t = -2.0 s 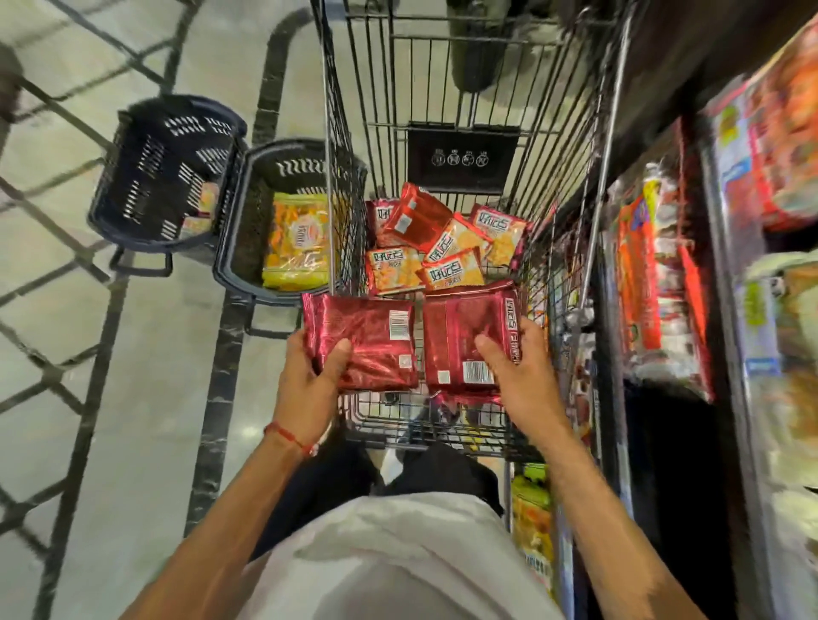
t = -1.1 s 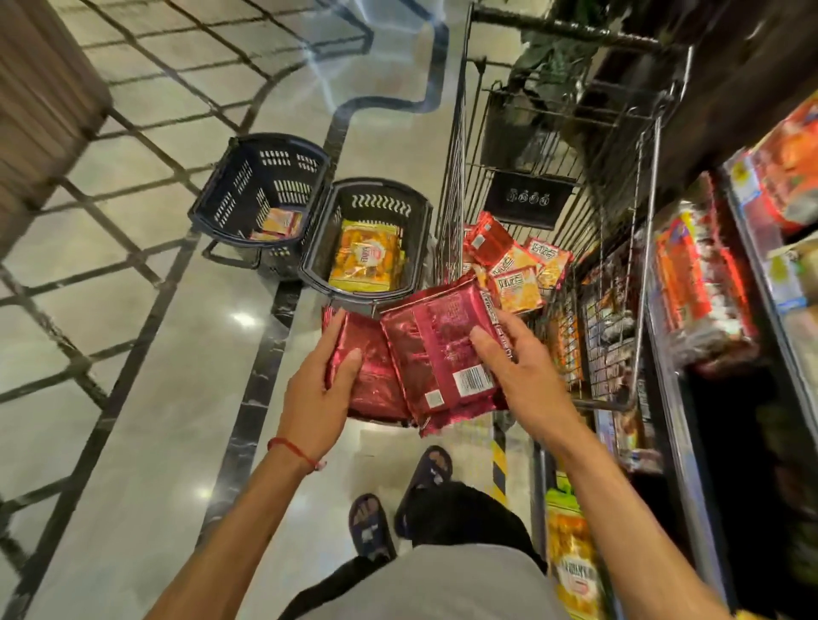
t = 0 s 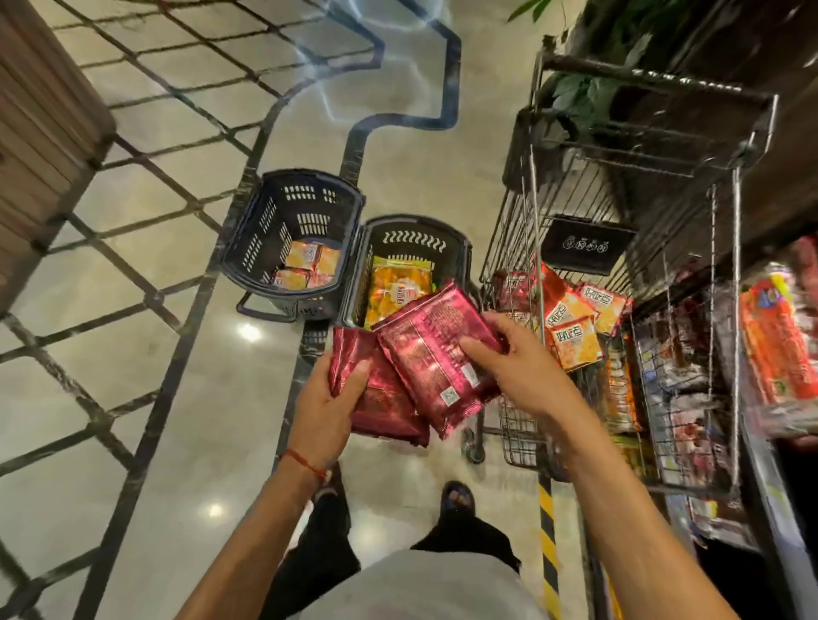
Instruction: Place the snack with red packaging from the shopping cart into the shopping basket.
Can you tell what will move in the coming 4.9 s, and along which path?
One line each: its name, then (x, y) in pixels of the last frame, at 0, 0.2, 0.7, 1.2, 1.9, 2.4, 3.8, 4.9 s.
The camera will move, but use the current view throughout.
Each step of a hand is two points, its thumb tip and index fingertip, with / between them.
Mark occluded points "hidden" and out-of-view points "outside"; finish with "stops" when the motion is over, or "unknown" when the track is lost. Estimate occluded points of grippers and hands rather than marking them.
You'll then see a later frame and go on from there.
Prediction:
dark red biscuit packet: (440, 357) (336, 314) (216, 312) (158, 268) (207, 132) (224, 36) (177, 12) (285, 179)
dark red biscuit packet: (374, 386) (310, 356) (219, 347) (177, 326) (203, 208) (232, 147) (183, 94) (232, 212)
left hand: (371, 363)/(359, 348) (306, 327)/(303, 316) (207, 323)/(209, 307) (160, 302)/(162, 291) (200, 183)/(196, 183) (227, 124)/(221, 126) (183, 82)/(186, 82) (229, 204)/(221, 204)
right hand: (456, 338)/(465, 317) (378, 303)/(384, 286) (292, 315)/(304, 302) (245, 276)/(253, 246) (272, 160)/(272, 152) (284, 114)/(277, 84) (234, 94)/(272, 84) (313, 223)/(320, 222)

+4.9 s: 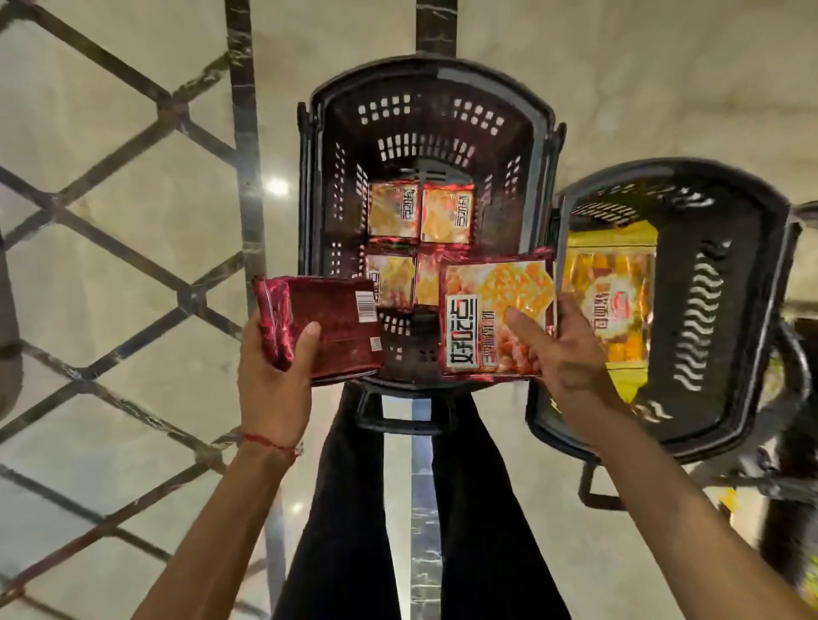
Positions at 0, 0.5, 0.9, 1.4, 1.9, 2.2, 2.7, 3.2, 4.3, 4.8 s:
dark red biscuit packet: (496, 317) (456, 284) (427, 271) (380, 274) (379, 264) (379, 264) (379, 264) (379, 264) (388, 277) (389, 281)
dark red biscuit packet: (321, 327) (346, 325) (350, 318) (332, 321) (345, 318) (421, 327) (441, 312) (448, 297) (440, 284) (441, 289)
left hand: (312, 320)/(282, 297) (340, 324)/(319, 305) (346, 313)/(325, 295) (325, 318)/(306, 302) (346, 324)/(321, 296) (422, 365)/(418, 312) (410, 315)/(394, 283) (416, 311)/(402, 273) (407, 302)/(387, 276) (395, 304)/(371, 267)
right hand: (512, 318)/(520, 299) (475, 291)/(493, 280) (446, 282)/(459, 268) (402, 284)/(412, 275) (420, 279)/(420, 286) (438, 286)/(439, 302) (476, 314)/(472, 267) (468, 297)/(472, 270) (453, 290)/(463, 271) (458, 296)/(472, 275)

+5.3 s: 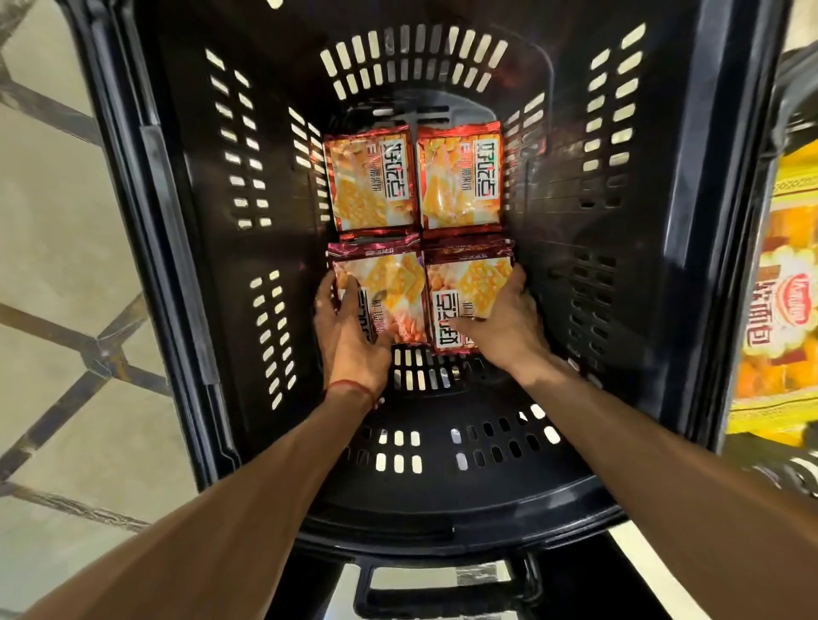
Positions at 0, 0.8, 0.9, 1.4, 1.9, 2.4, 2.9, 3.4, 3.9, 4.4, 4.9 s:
dark red biscuit packet: (468, 297) (481, 310) (481, 310) (481, 310) (481, 310) (481, 310) (481, 310) hidden hidden hidden hidden
left hand: (393, 330)/(351, 278) (403, 432)/(392, 335) (453, 529)/(433, 392) unknown
right hand: (450, 321)/(515, 266) (535, 420)/(539, 335) (636, 547)/(631, 416) unknown

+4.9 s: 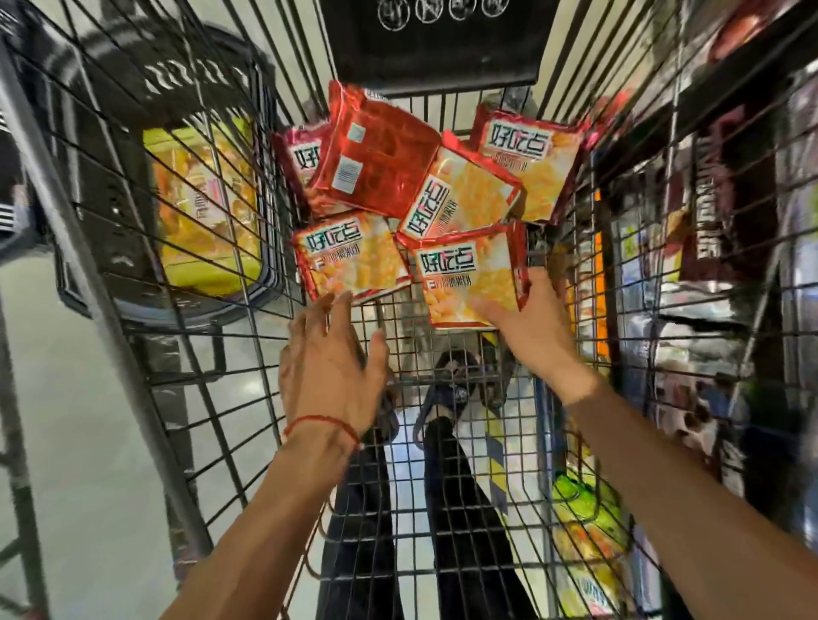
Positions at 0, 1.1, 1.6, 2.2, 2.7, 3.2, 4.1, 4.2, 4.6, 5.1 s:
bright red and orange biscuit packet: (350, 257) (361, 287) (355, 467) outside outside outside outside outside outside outside
bright red and orange biscuit packet: (467, 275) (531, 283) (728, 565) hidden hidden hidden outside outside outside outside
left hand: (377, 328)/(346, 291) (367, 314)/(348, 301) (350, 541)/(295, 435) outside outside outside outside outside outside outside
right hand: (471, 299)/(501, 284) (541, 294)/(568, 278) outside/(760, 418) unknown

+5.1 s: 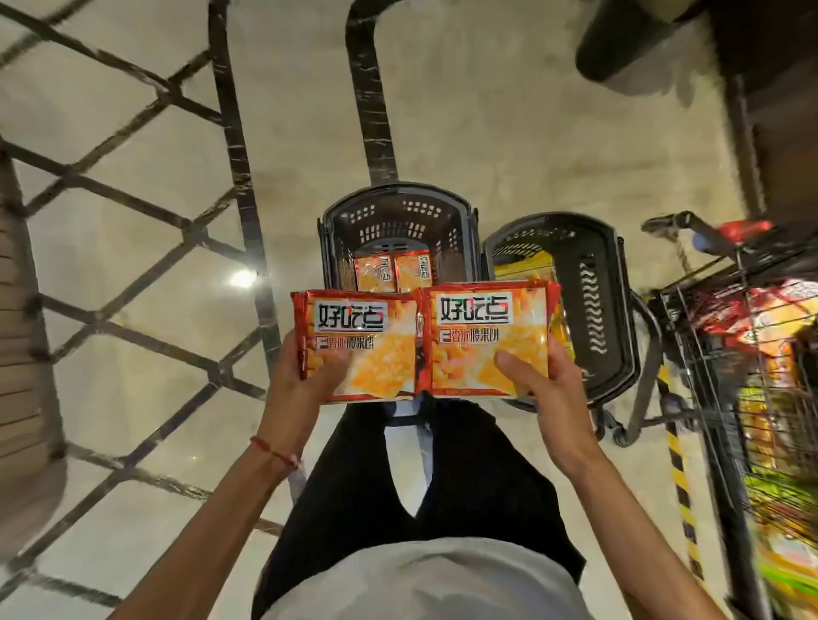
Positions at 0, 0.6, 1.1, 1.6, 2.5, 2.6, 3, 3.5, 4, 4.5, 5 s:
bright red and orange biscuit packet: (358, 345) (390, 315) (408, 315) (385, 306) (374, 296) (373, 293) (380, 280) (381, 271) (378, 283) (380, 270) (376, 269)
bright red and orange biscuit packet: (489, 339) (500, 294) (485, 291) (461, 273) (419, 267) (420, 267) (420, 267) (422, 272) (423, 278) (419, 265) (414, 265)
left hand: (347, 348)/(331, 319) (382, 316)/(368, 302) (401, 329)/(390, 312) (394, 318)/(377, 312) (372, 300)/(365, 296) (370, 296)/(362, 294) (376, 281)/(367, 274) (371, 254)/(372, 261) (389, 279)/(366, 268) (379, 257)/(367, 252) (379, 263)/(362, 261)
right hand: (500, 355)/(509, 320) (516, 305)/(514, 284) (500, 297)/(496, 286) (467, 288)/(468, 273) (434, 264)/(434, 260) (434, 263)/(436, 259) (429, 250)/(438, 248) (437, 247)/(430, 250) (426, 267)/(435, 257) (426, 259)/(435, 249) (423, 265)/(433, 254)

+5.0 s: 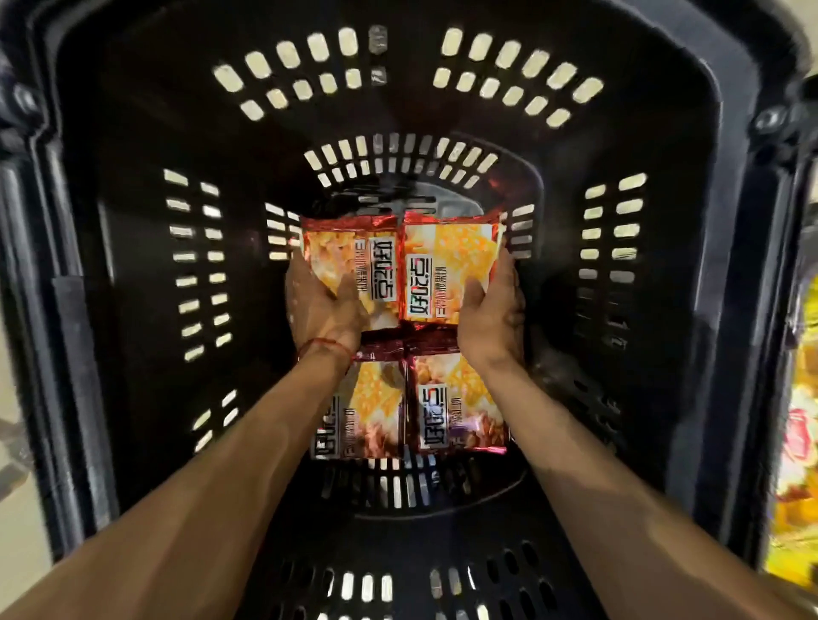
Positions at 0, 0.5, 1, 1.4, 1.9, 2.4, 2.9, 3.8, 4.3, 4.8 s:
left hand: (358, 263)/(317, 248) (380, 386)/(349, 318) unknown
right hand: (474, 275)/(502, 245) (480, 383)/(496, 307) unknown

